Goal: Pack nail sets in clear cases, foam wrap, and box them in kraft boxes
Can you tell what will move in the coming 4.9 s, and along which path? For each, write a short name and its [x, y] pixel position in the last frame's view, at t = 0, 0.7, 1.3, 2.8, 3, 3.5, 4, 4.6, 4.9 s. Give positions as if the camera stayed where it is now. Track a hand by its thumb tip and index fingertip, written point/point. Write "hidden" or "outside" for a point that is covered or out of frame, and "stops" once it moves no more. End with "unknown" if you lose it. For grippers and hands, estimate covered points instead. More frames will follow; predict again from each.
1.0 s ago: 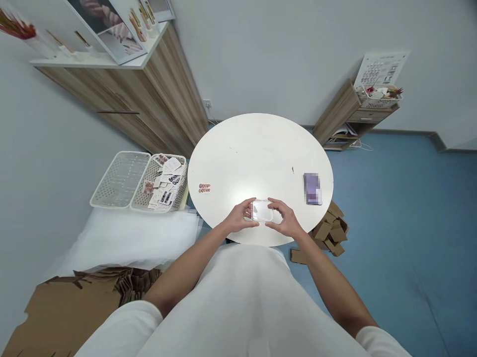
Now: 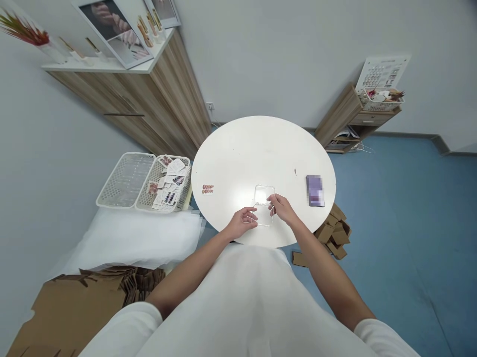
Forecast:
card of red press-on nails: [208, 188] [208, 188] [208, 188] [208, 188] [207, 190] [208, 190] [211, 192] [260, 213] [263, 211]
left hand: [258, 225]/[257, 212] [257, 225]/[254, 213] [257, 227]/[253, 215] [203, 199]/[200, 189] [205, 199]/[202, 185] [205, 198]/[205, 187] [208, 200]/[208, 187] [254, 220]/[255, 206] [258, 219]/[258, 205]
right hand: [270, 195]/[267, 202] [265, 225]/[268, 214] [263, 226]/[269, 215] [223, 205]/[224, 195] [214, 199]/[216, 188] [215, 197]/[217, 186] [218, 200]/[219, 184] [265, 222]/[266, 207] [268, 220]/[267, 206]

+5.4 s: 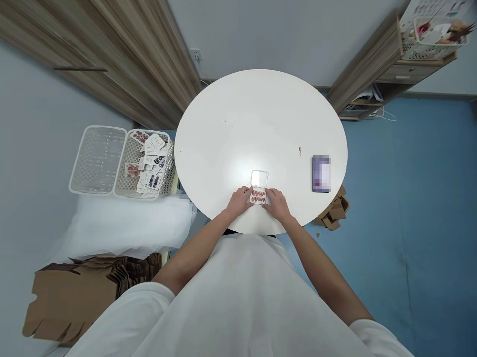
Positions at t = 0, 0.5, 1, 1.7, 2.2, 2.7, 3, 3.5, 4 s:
clear plastic hinged case: [259, 187] [258, 188] [255, 190] [260, 198] [263, 203] [263, 203] [266, 204] [273, 204] [267, 200]
card of red press-on nails: [259, 196] [258, 196] [255, 197] [259, 206] [262, 207] [263, 205] [266, 204] [273, 204] [268, 201]
left hand: [252, 205]/[255, 190] [253, 207]/[253, 188] [246, 200]/[247, 194] [249, 207]/[249, 201] [253, 208]/[252, 202] [253, 204]/[252, 200] [255, 206]/[254, 201] [267, 211]/[266, 209] [260, 208]/[255, 196]
right hand: [264, 205]/[264, 190] [264, 207]/[265, 190] [260, 205]/[264, 190] [272, 193]/[268, 188] [275, 199]/[273, 194] [280, 201]/[277, 191] [277, 208]/[275, 200] [282, 210]/[282, 200] [276, 205]/[278, 191]

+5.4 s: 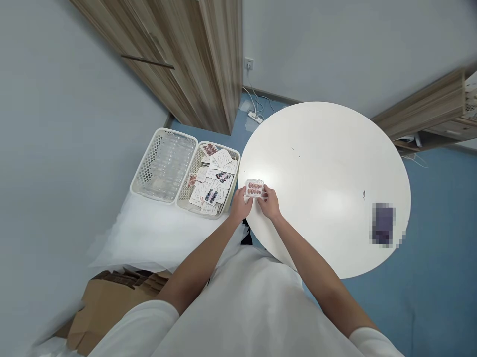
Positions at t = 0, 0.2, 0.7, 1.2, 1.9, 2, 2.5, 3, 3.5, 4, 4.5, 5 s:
white foam wrap sheet: hidden hidden hidden hidden [184, 227] [181, 228] [176, 228] [267, 206] [314, 217] [309, 219] [308, 223] [308, 223]
left hand: [251, 198]/[246, 186] [251, 196]/[247, 183] [253, 200]/[245, 186] [209, 239]/[200, 233] [185, 244]/[189, 239] [186, 244]/[190, 238] [191, 238]/[179, 238] [247, 226]/[240, 212] [295, 228]/[291, 218] [293, 229]/[291, 215] [295, 235]/[298, 230] [260, 206]/[252, 192]
right hand: [259, 198]/[263, 185] [260, 195]/[261, 183] [258, 201]/[267, 182] [223, 244]/[215, 237] [190, 234]/[193, 228] [187, 233]/[189, 230] [192, 227]/[185, 230] [299, 232]/[294, 222] [339, 239]/[338, 229] [330, 239]/[329, 228] [329, 242]/[323, 236] [289, 217]/[287, 207]

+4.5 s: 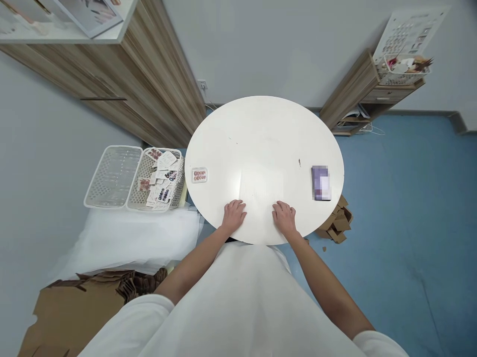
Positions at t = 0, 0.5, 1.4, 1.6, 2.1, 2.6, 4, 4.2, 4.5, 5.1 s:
clear plastic hinged case: [199, 175] [199, 175] [256, 208] [262, 213] [261, 213] [259, 213] hidden hidden hidden hidden
card of red press-on nails: [199, 175] [199, 175] [256, 208] [262, 213] hidden hidden hidden hidden hidden hidden
left hand: [244, 213]/[247, 208] [204, 193]/[197, 183] [246, 219]/[250, 209] [253, 224]/[257, 215] [257, 231]/[259, 217] [255, 229]/[259, 217] [246, 208]/[245, 209] [247, 208]/[248, 198] [256, 221]/[261, 207] [259, 220]/[261, 208]
right hand: [276, 212]/[272, 209] [229, 196]/[228, 188] [266, 222]/[263, 211] [273, 226]/[268, 216] [263, 227]/[260, 214] [263, 221]/[259, 214] [268, 206]/[264, 206] [267, 205]/[265, 205] [268, 206]/[266, 205] [283, 214]/[290, 207]

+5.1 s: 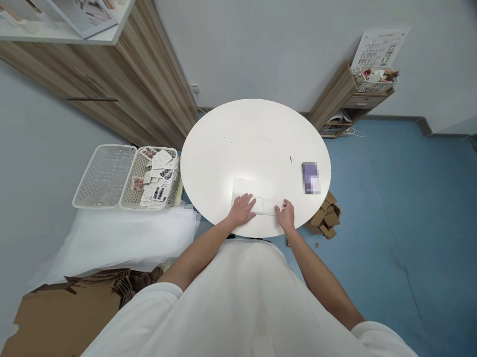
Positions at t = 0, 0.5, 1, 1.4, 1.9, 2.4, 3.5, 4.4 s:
white foam wrap sheet: [257, 198] [257, 199] [249, 195] [249, 194] [246, 197] [242, 200] [250, 200] [250, 202]
left hand: [255, 214]/[257, 202] [253, 209]/[256, 202] [253, 209]/[256, 202] [251, 217]/[258, 207] [235, 213]/[226, 204] unknown
right hand: [277, 207]/[284, 201] [268, 204]/[281, 201] [260, 204]/[260, 204] [261, 206]/[257, 203] [256, 211]/[256, 200] [252, 214]/[251, 203] [255, 208]/[255, 202] [254, 222]/[249, 212]

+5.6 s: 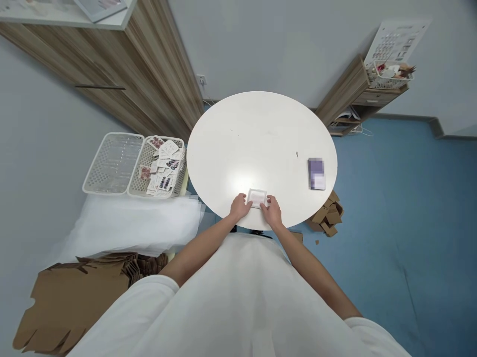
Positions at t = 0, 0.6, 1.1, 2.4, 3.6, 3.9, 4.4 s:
white foam wrap sheet: [257, 198] [257, 198] [247, 191] [197, 157] stops
flat kraft box blank: [69, 301] [69, 301] [69, 301] [69, 301] [52, 335] [44, 341] outside
left hand: [251, 203]/[246, 198] [249, 201]/[246, 197] [238, 193]/[240, 190] [197, 177]/[191, 166] [123, 317]/[100, 316] [113, 318]/[121, 309] [93, 342]/[100, 334]
right hand: [263, 205]/[267, 197] [262, 204]/[264, 201] [251, 196]/[254, 193] [207, 163]/[209, 155] [110, 268]/[106, 265] [86, 272]/[88, 263] [87, 315]/[98, 289]

